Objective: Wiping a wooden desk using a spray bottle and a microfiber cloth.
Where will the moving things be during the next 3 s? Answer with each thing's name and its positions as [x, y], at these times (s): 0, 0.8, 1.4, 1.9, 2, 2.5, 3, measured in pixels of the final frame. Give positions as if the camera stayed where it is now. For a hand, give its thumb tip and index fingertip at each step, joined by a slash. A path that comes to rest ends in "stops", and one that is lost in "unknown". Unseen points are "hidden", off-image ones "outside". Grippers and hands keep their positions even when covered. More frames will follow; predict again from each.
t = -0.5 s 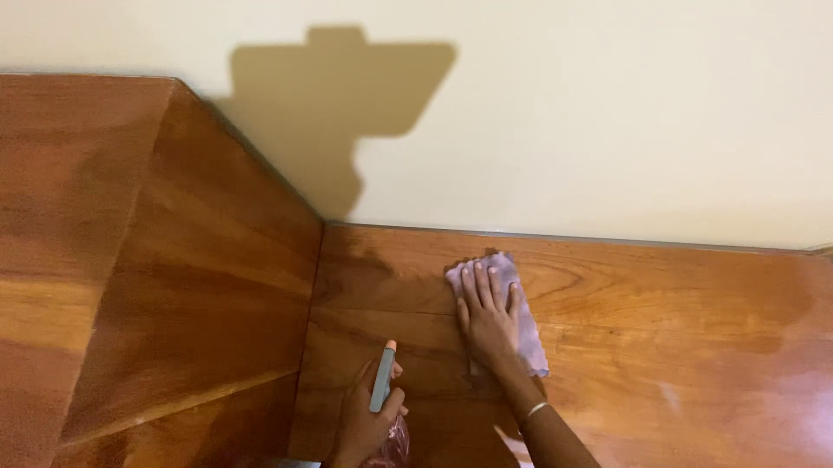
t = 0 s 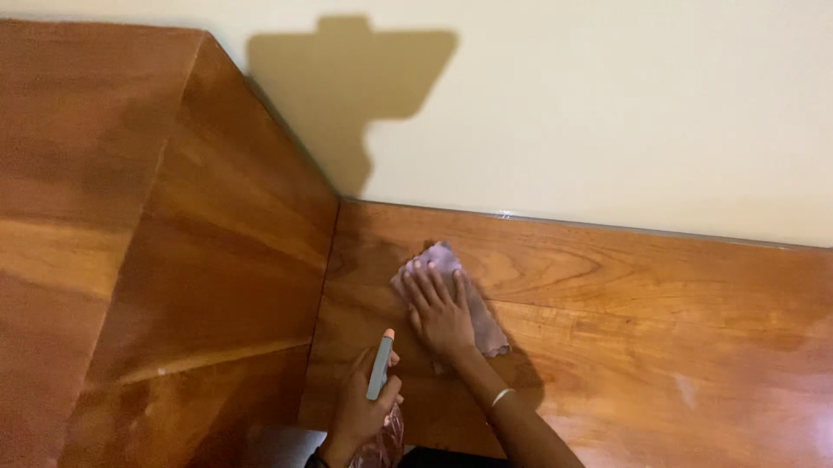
lilac microfiber cloth: [450, 307] [503, 334] [510, 380] [487, 355] [475, 364] [503, 418] [424, 385]
pink spray bottle with grey nozzle: [381, 403] [425, 463] outside outside outside outside outside
left hand: [392, 383]/[396, 354] [436, 433]/[436, 403] [438, 446]/[436, 418] [423, 457]/[421, 429] [414, 460]/[413, 428] [389, 467]/[390, 439] outside/[368, 450]
right hand: [412, 306]/[408, 271] [461, 328]/[465, 294] [469, 388]/[459, 354] [443, 350]/[452, 313] [431, 366]/[434, 329] [463, 410]/[470, 372] [380, 384]/[383, 348]

